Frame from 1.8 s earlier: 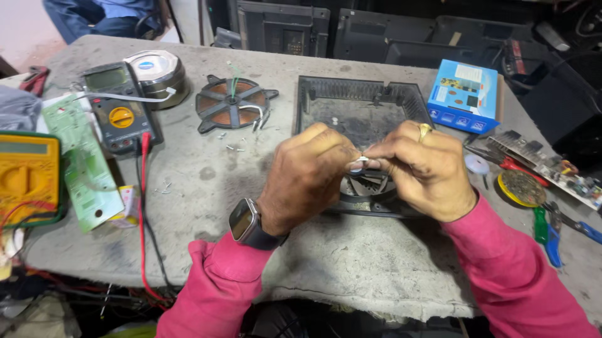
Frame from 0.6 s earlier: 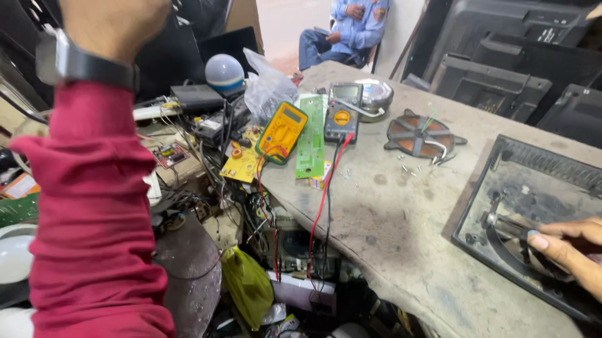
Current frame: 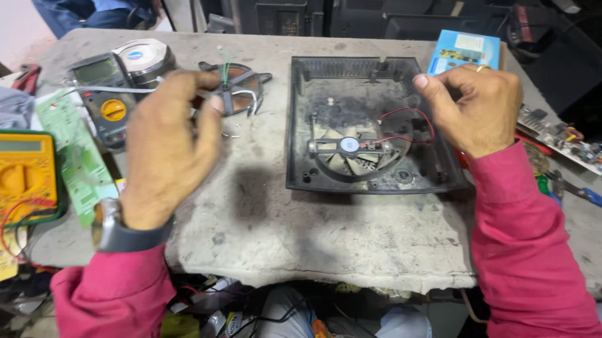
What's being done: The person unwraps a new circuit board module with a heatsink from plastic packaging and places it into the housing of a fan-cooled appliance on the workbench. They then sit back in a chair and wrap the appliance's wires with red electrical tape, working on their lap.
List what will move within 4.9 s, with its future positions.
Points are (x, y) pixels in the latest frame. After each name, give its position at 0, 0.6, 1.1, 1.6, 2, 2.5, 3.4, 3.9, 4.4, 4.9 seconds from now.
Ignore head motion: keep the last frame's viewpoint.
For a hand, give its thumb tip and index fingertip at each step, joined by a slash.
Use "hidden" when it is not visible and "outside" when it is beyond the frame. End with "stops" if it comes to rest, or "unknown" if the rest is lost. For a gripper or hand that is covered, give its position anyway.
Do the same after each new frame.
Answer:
black appliance housing with fan: (365, 122) (364, 129) (358, 159) stops
blue cardboard box: (466, 54) (466, 54) (466, 54) (466, 54) (466, 54) (466, 54) (466, 54) (466, 54) (457, 67) (479, 65)
left hand: (217, 107)/(211, 96) (303, 133)/(292, 129) (292, 166)/(278, 157) (293, 137)/(271, 129) (303, 133)/(318, 109) (304, 132)/(313, 110) (308, 133)/(307, 114) (307, 135)/(304, 116) (301, 126)/(301, 107) (303, 125)/(301, 106)
right hand: (420, 82)/(431, 91) (453, 108)/(464, 105) (456, 113)/(469, 111) (444, 118)/(454, 114) (422, 117)/(420, 107) (483, 96)/(484, 86) (553, 86)/(596, 79) (455, 106)/(521, 66) (452, 78)/(482, 71) (478, 61)/(498, 75)

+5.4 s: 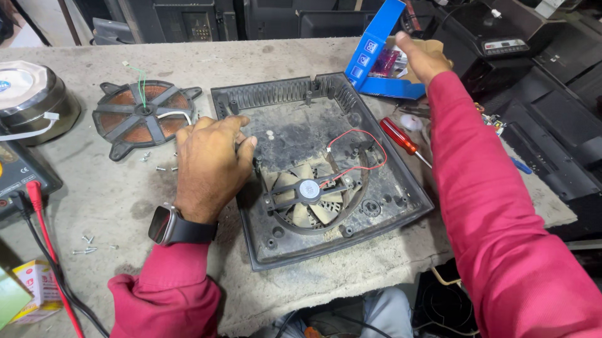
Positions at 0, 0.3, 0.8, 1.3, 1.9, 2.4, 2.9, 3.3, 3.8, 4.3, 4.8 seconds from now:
red circuit board with heatsink: (388, 64) (383, 62) (376, 60) outside (261, 80) (242, 116) (212, 129) (4, 117) (61, 117) (113, 105) (180, 113)
black control panel with ribbon cable: hidden hidden hidden (386, 71) (307, 83) (329, 139) (289, 134) (220, 122) (316, 141) (253, 63) (126, 181)
tan cardboard piece: hidden hidden hidden hidden hidden hidden (271, 131) (201, 162) (159, 188) stops
clear plastic wrap: hidden hidden (376, 52) outside (250, 50) (232, 83) (194, 98) outside (49, 113) (96, 98) (177, 77)
left hand: (253, 142)/(246, 122) (258, 145)/(250, 128) (259, 147)/(252, 127) (265, 146)/(256, 126) (227, 99)/(216, 82) (249, 112)/(233, 90) (162, 100)/(229, 95) outside outside/(18, 48) outside (145, 86)/(127, 45)
right hand: (387, 27)/(416, 51) (371, 49)/(404, 51) (353, 51)/(360, 44) outside (273, 106)/(277, 79) (268, 125)/(255, 125) (270, 136)/(269, 101) (197, 138)/(190, 121) (300, 161)/(322, 123) (252, 51)/(258, 65) (245, 38)/(223, 61)

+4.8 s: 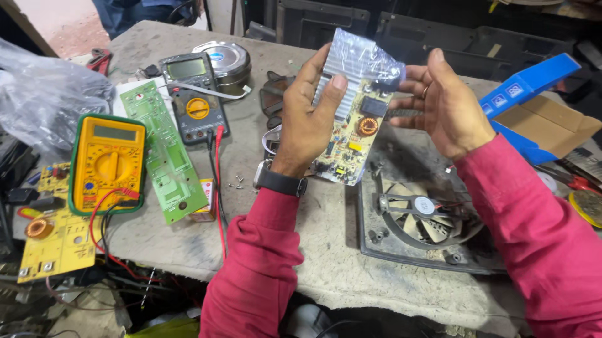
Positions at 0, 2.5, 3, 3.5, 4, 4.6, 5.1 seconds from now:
red circuit board with heatsink: (352, 108) hidden hidden (393, 118) (415, 119) (431, 115) (425, 118)
clear plastic wrap: (362, 80) hidden hidden hidden (426, 108) (444, 101) (439, 105)

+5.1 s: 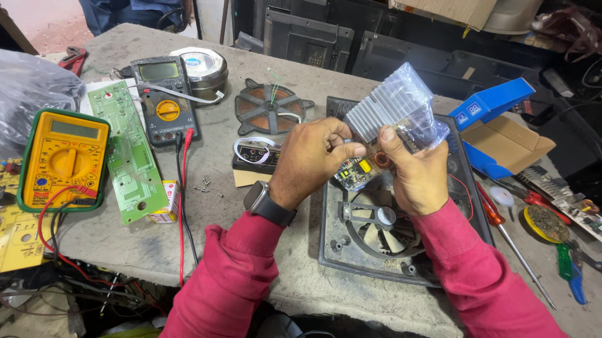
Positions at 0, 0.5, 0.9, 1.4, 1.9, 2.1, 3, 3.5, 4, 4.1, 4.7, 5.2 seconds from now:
red circuit board with heatsink: (388, 127) (391, 126) (382, 128) (403, 117) (399, 122) (393, 121) (409, 117) (367, 162) (407, 117) (403, 121) (417, 114) (424, 115)
clear plastic wrap: (400, 115) (402, 114) (394, 119) (418, 105) (411, 113) (403, 116) (418, 110) (365, 160) (412, 106) (410, 108) (416, 109) (437, 103)
left hand: (362, 148)/(347, 140) (351, 138)/(347, 138) (328, 128)/(318, 118) (350, 132)/(332, 117) (338, 132)/(323, 138) (329, 132)/(319, 129) (332, 139)/(332, 143) (317, 131)/(316, 138) (326, 144)/(326, 120) (340, 153)/(341, 138) (359, 166)/(364, 164) (361, 165)/(356, 166)
right hand: (387, 132)/(390, 118) (386, 130)/(390, 110) (374, 137)/(384, 112) (405, 124)/(416, 95) (388, 137)/(403, 109) (379, 142)/(390, 120) (407, 137)/(423, 95) (355, 175)/(362, 144) (425, 117)/(423, 93) (421, 121)/(418, 99) (376, 140)/(375, 132) (373, 147)/(399, 129)

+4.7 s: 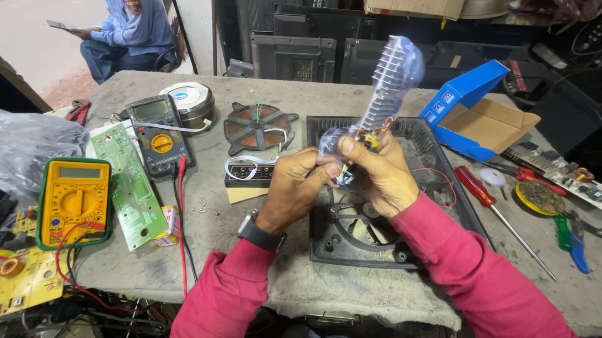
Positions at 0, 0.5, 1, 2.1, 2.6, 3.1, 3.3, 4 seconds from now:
red circuit board with heatsink: (376, 113) (385, 112) (346, 134) (388, 106) (382, 126) (374, 109) (364, 115) (358, 110)
clear plastic wrap: (376, 108) (395, 99) (355, 126) (387, 106) (394, 118) (372, 105) (363, 112) (344, 118)
left hand: (336, 168)/(341, 165) (338, 166)/(334, 168) (330, 182)/(338, 188) (341, 180)/(346, 170) (336, 175)/(328, 182) (339, 180)/(338, 178) (342, 187)/(338, 186) (336, 180)/(324, 165)
right hand: (343, 142)/(344, 135) (344, 148)/(366, 128) (334, 160)/(368, 119) (359, 136)/(369, 112) (347, 152)/(381, 125) (358, 135)/(357, 129) (356, 134)/(351, 137) (350, 136)/(351, 124)

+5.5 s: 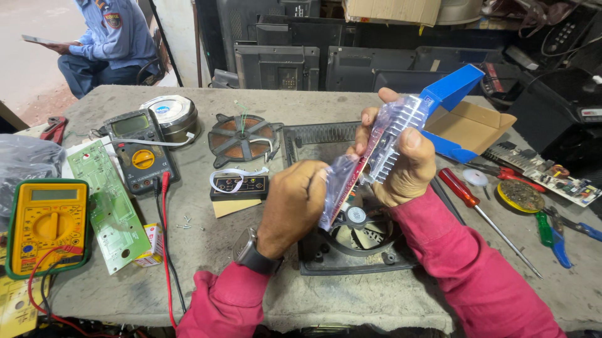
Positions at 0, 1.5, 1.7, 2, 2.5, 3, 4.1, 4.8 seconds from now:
red circuit board with heatsink: (374, 158) (320, 210) (333, 191) (352, 189) (336, 142) (327, 121) (316, 147) (316, 176)
clear plastic wrap: (353, 169) (248, 188) (251, 184) (257, 238) (277, 219) (299, 217) (289, 199) (242, 144)
left hand: (315, 168)/(320, 166) (191, 128)/(181, 113) (255, 181)/(242, 125) (300, 203)/(308, 191) (279, 150)/(281, 146) (294, 157)/(295, 151) (297, 170)/(288, 140) (209, 148)/(213, 129)
right hand: (413, 136)/(387, 94) (345, 174)/(329, 155) (361, 154)/(350, 142) (374, 136)/(362, 133) (406, 102)/(352, 101) (321, 165)/(315, 148) (318, 164)/(310, 161) (314, 170)/(307, 187)

